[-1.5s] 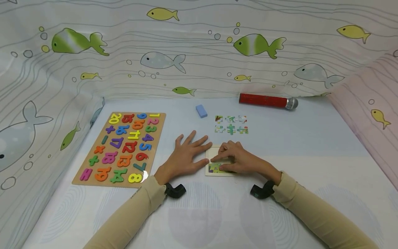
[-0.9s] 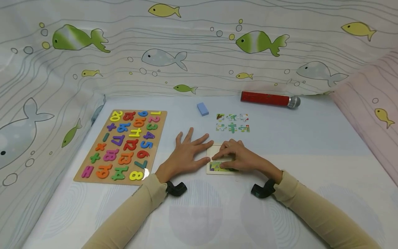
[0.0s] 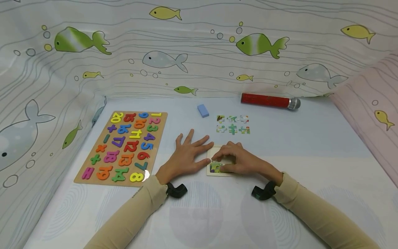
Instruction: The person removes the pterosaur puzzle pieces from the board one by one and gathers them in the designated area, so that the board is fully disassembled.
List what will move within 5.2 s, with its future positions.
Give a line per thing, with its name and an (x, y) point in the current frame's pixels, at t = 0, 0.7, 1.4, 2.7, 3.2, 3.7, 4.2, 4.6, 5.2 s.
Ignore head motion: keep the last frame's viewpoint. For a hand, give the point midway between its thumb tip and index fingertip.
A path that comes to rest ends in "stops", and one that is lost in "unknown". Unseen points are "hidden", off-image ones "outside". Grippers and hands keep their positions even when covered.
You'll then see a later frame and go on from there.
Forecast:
green jigsaw corner piece with dark spot: (215, 167) (214, 167) (214, 166) (223, 142) stops
right hand: (213, 166) (210, 168) (209, 167) (220, 142) (218, 141) stops

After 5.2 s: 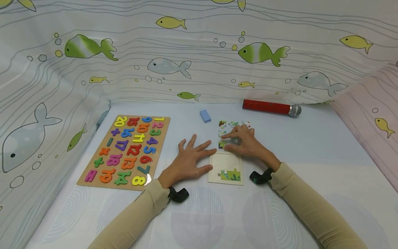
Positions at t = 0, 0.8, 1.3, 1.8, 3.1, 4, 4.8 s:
right hand: (220, 144) (224, 159) (223, 172) (224, 175) stops

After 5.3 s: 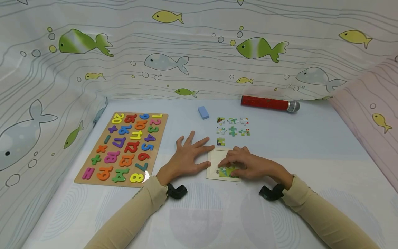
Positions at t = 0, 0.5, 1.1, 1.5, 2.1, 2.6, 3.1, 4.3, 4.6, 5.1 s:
green and blue jigsaw edge piece: (223, 172) (223, 172) (223, 172) (224, 169) (229, 158) (234, 149) (235, 144) (233, 144) stops
right hand: (221, 172) (221, 172) (220, 170) (222, 167) (227, 156) (232, 146) (233, 142) (233, 142) stops

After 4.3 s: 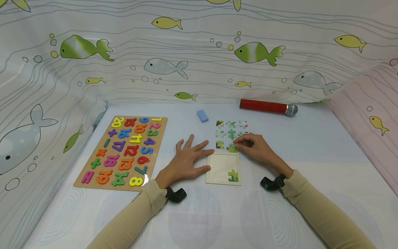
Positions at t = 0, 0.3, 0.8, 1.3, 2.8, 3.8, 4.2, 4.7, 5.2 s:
right hand: (232, 145) (231, 146) (231, 148) (231, 148) (231, 146) (226, 170) (228, 177) (228, 180) (228, 180)

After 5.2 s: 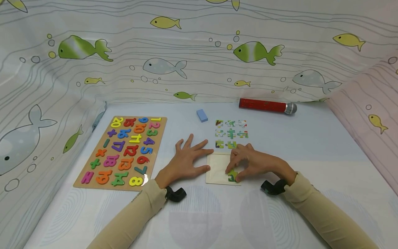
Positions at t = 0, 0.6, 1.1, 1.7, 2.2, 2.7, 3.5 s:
green leafy jigsaw corner piece: (233, 176) (232, 175) (231, 174) (234, 163) (241, 148) (246, 145) (244, 145)
right hand: (228, 180) (227, 180) (226, 177) (230, 167) (238, 153) (242, 148) (240, 146)

